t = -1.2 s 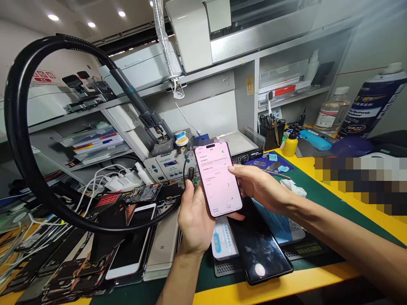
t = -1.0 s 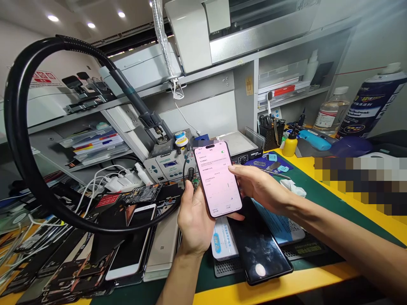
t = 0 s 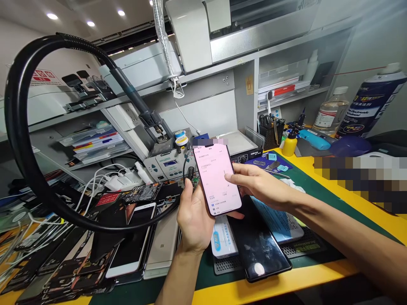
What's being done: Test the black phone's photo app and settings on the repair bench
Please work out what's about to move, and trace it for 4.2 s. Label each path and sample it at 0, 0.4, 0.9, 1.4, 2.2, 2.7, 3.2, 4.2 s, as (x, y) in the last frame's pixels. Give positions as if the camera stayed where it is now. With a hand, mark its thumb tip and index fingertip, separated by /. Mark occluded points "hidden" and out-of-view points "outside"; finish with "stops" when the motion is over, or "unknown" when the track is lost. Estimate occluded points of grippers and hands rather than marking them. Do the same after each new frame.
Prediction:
right hand: (222, 179)/(216, 180) (222, 175)/(215, 180) (222, 189)/(212, 178) (221, 186)/(213, 178) (228, 192)/(215, 179) (224, 175)/(217, 179) (224, 164)/(224, 182) (231, 157)/(217, 173)

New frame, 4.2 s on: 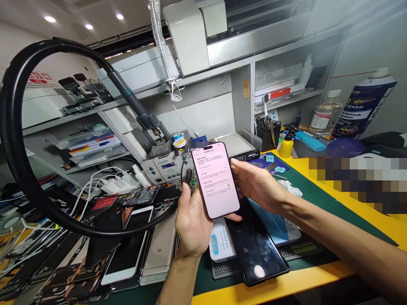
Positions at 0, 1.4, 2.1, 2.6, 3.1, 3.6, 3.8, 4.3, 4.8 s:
smartphone with pale pink settings screen: (216, 180) (215, 181) (216, 180) (216, 181) (216, 181) (214, 180) (206, 178) (192, 179) (197, 178)
black curved-edge smartphone: (254, 242) (254, 242) (254, 242) (254, 242) (254, 242) (254, 242) (254, 242) (244, 237) (297, 200)
left hand: (187, 180)/(216, 166) (187, 179)/(216, 167) (187, 180)/(215, 166) (187, 179)/(216, 167) (187, 180)/(220, 171) (186, 179)/(220, 170) (179, 179)/(209, 167) (165, 180)/(195, 164) (170, 180)/(199, 164)
right hand: (228, 159)/(215, 175) (227, 162)/(215, 176) (228, 161)/(214, 176) (228, 161)/(214, 175) (228, 162)/(215, 176) (228, 160)/(214, 176) (233, 169)/(225, 169) (235, 239)/(251, 241) (275, 202)/(296, 196)

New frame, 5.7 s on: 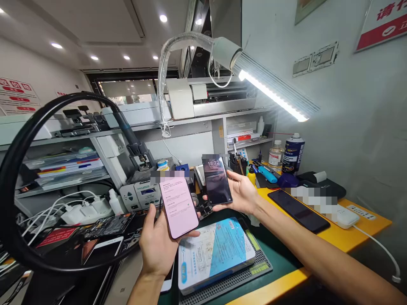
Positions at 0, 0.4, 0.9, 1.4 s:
smartphone with pale pink settings screen: (179, 206) (186, 210) (195, 218) (185, 214)
left hand: (160, 204)/(179, 194) (168, 204)/(185, 198) (178, 203)/(197, 201) (168, 211)/(184, 207)
right hand: (225, 172)/(210, 178) (229, 174)/(212, 179) (233, 173)/(213, 178) (232, 178)/(213, 178)

